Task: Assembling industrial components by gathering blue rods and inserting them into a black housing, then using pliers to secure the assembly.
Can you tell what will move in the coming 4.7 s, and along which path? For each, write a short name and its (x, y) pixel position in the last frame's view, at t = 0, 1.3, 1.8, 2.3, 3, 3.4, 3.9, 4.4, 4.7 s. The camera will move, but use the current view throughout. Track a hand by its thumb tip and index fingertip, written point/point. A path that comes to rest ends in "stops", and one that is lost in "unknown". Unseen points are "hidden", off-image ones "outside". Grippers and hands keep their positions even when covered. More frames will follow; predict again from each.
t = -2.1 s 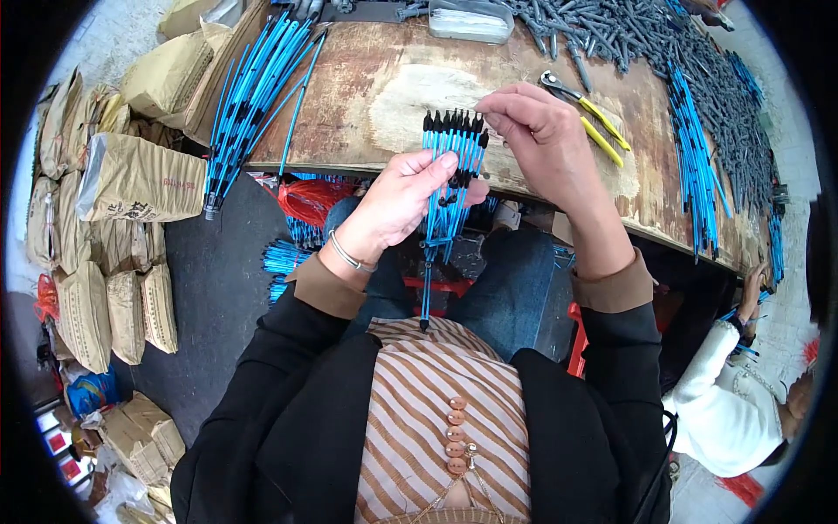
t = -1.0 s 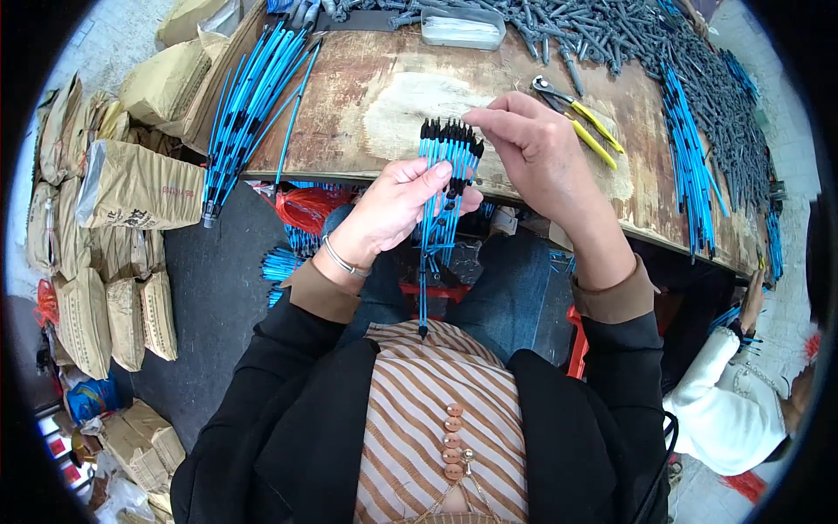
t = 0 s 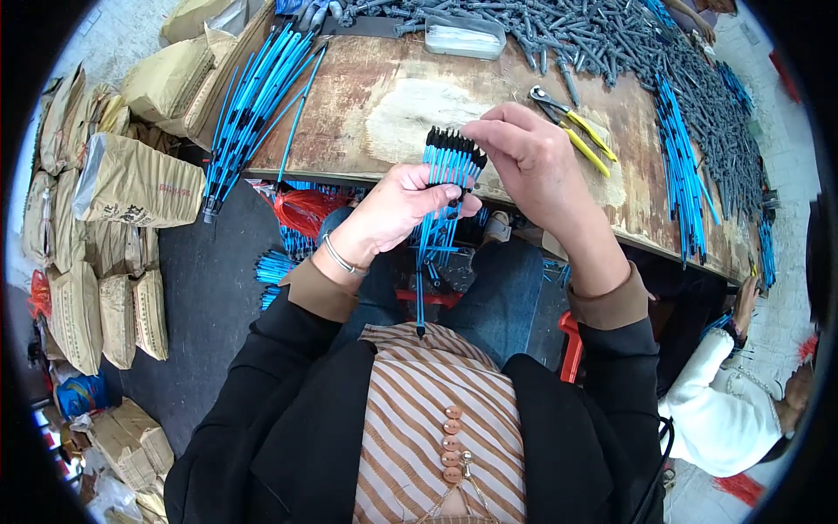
bundle of blue rods with black tips: (445, 196) (440, 225) (433, 235) (427, 239) (436, 221) stops
thin metal wire: hidden hidden (457, 229) (457, 227) (433, 200) (434, 193) (436, 193) stops
left hand: (455, 195)/(470, 182) (454, 206)/(468, 195) (447, 227)/(465, 218) (445, 232)/(466, 215) (449, 219)/(464, 205) (448, 216)/(459, 201) unknown
right hand: (489, 143)/(475, 131) (428, 388)/(395, 349) (481, 31)/(483, 25) (477, 30)/(486, 33) (526, 198)/(509, 179) (537, 204)/(516, 175) (532, 203)/(511, 175) (535, 204)/(512, 170) (533, 196)/(507, 166)

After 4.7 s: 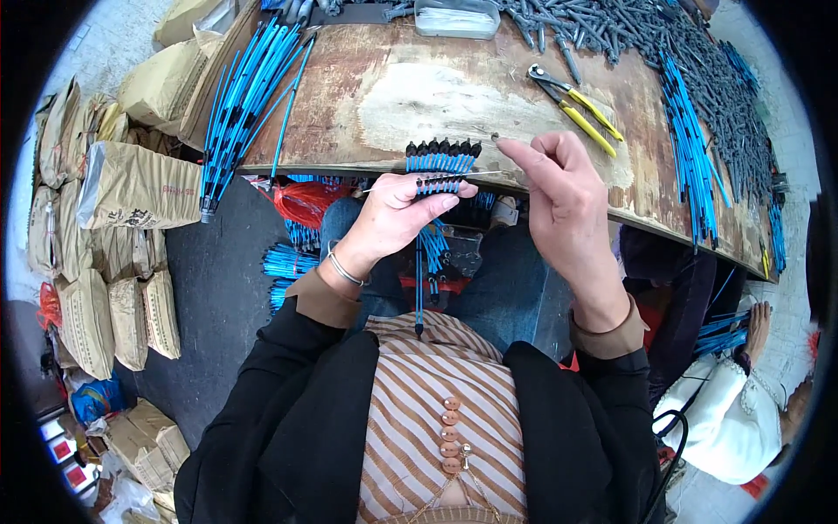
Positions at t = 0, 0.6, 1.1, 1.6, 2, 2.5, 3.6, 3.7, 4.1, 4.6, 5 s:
bundle of blue rods with black tips: (435, 207) (433, 205) (434, 208) (436, 211) (435, 209) (432, 211) (426, 215) stops
thin metal wire: (439, 178) (436, 177) (433, 179) (421, 178) (417, 180) (410, 180) (410, 185) (409, 186) (407, 187) (410, 188) (415, 181)
right hand: (534, 178)/(503, 148) (528, 173)/(502, 149) (518, 170)/(493, 150) (492, 170)/(477, 147) (505, 162)/(488, 144) (492, 162)/(474, 149) (475, 174)/(443, 151) (475, 176)/(439, 155) (468, 174)/(436, 162) (464, 173)/(438, 150) (466, 180)/(444, 153)

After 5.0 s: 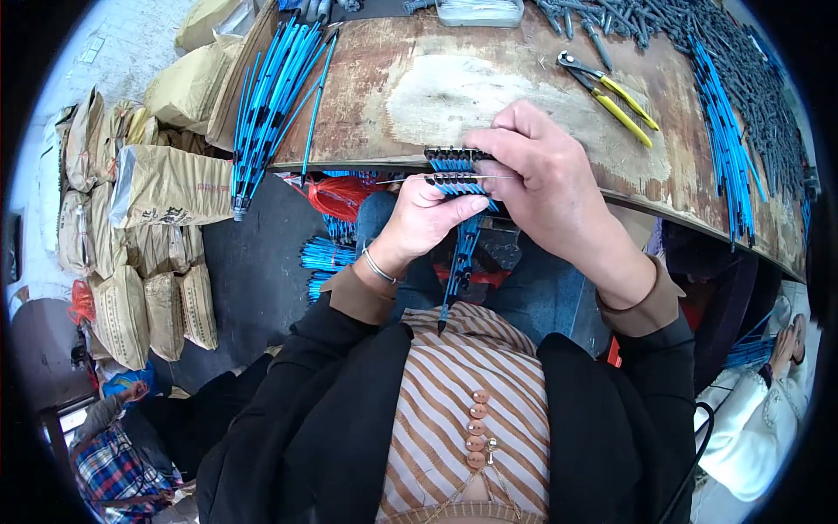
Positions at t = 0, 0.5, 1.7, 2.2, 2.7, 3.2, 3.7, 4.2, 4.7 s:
bundle of blue rods with black tips: (462, 214) (468, 213) (449, 123) (435, 256) (444, 241) (455, 231) (466, 229) (470, 233) (463, 230)
thin metal wire: (446, 176) (454, 175) hidden (415, 366) (425, 354) (432, 344) (442, 329) (446, 335) (440, 328)
thin metal wire: hidden hidden hidden (431, 316) (447, 310) (457, 300) (463, 274) (468, 281) (461, 276)
thin metal wire: hidden hidden hidden hidden hidden outside (539, 150) (539, 148) (520, 133)
left hand: (480, 203)/(488, 188) (482, 201)/(493, 185) (458, 70)/(470, 57) (446, 253)/(475, 240) (445, 272)/(466, 262) (459, 269)/(481, 261) (460, 273)/(487, 247) (462, 268)/(487, 246) (458, 266)/(478, 248)
right hand: (497, 174)/(473, 147) (504, 159)/(479, 136) (624, 94)/(602, 72) (582, 45)/(573, 39) (488, 1)/(493, 1) outside (570, 160)/(557, 150) (572, 164)/(561, 152) (554, 145)/(541, 137)

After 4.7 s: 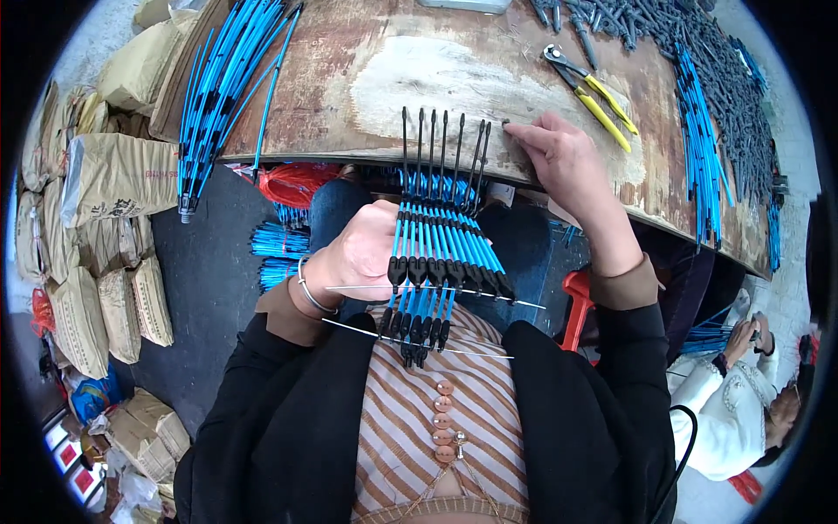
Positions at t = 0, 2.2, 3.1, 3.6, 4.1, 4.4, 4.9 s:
bundle of blue rods with black tips: (437, 238) (441, 224) (439, 217) (435, 212) (433, 208) stops
thin metal wire: (416, 345) (423, 316) (417, 309) (413, 300) (411, 297) stops
thin metal wire: (436, 288) (444, 263) (434, 251) (430, 244) (430, 237) (428, 235) (428, 229)
left hand: (432, 278)/(454, 258) (436, 267)/(451, 256) (440, 259)/(455, 252) (435, 253)/(451, 247) (437, 247)/(450, 242) (437, 244)/(444, 242) (433, 241)/(448, 237)
right hand: (530, 142)/(517, 132) (522, 128)/(509, 123) (502, 121)/(480, 112) (496, 116)/(483, 110) unknown

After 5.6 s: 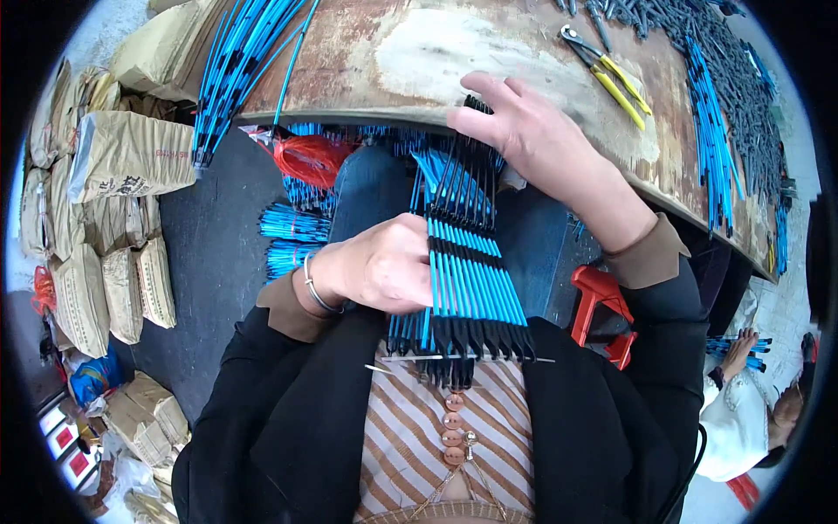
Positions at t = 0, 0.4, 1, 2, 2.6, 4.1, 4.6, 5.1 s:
bundle of blue rods with black tips: (461, 249) (441, 296) (468, 236) (438, 233) (436, 224) (450, 223) (449, 215) (451, 209)
thin metal wire: (419, 376) (454, 317) (475, 198) (442, 192) (437, 186) (451, 191) (457, 172) (455, 165)
thin metal wire: (469, 358) (436, 263) (479, 178) (444, 184) (441, 182) (454, 187) (464, 166) (458, 158)
gray plastic hub: hidden hidden hidden hidden hidden (403, 43) (412, 143) (415, 141)
left hand: (446, 282)/(473, 282) (450, 315)/(470, 310) (479, 255)/(495, 234) (419, 213)/(428, 193) (396, 195)/(403, 189) (393, 46)/(399, 34) (392, 146)/(411, 115) (415, 183)/(420, 124)
right hand: (496, 128)/(464, 109) (455, 260)/(432, 249) (452, 258)/(462, 199) (415, 233)/(437, 195) (419, 221)/(440, 201) (432, 222)/(446, 204) (430, 213)/(447, 196) (430, 206)/(448, 186)

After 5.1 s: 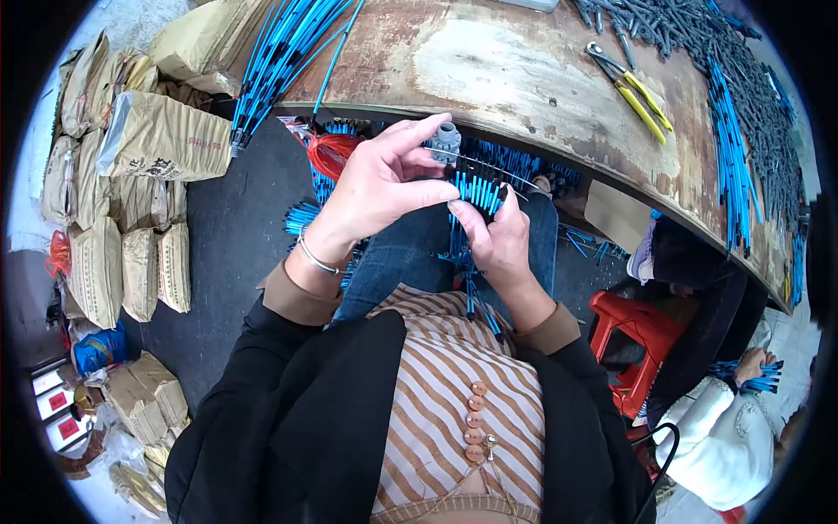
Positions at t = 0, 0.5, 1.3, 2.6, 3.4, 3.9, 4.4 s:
bundle of blue rods with black tips: (475, 212) (473, 212) (466, 211) (445, 214) (441, 224) (440, 225) (449, 206)
thin metal wire: (484, 164) (482, 162) (472, 161) (454, 163) (449, 159) (443, 152) (451, 130)
gray plastic hub: (445, 141) (444, 144) (434, 143) (420, 161) (414, 173) (415, 178) (418, 133)
left hand: (442, 181)/(451, 126) (430, 175)/(442, 124) (433, 183)/(435, 128) (414, 193)/(417, 142) (409, 203)/(417, 154) (409, 206)/(420, 151) (422, 157)/(408, 138)
right hand: (455, 207)/(474, 191) (455, 207)/(479, 185) (446, 208)/(472, 181) (438, 204)/(459, 188) (436, 207)/(448, 209) (435, 202)/(449, 210) (439, 173)/(455, 181)

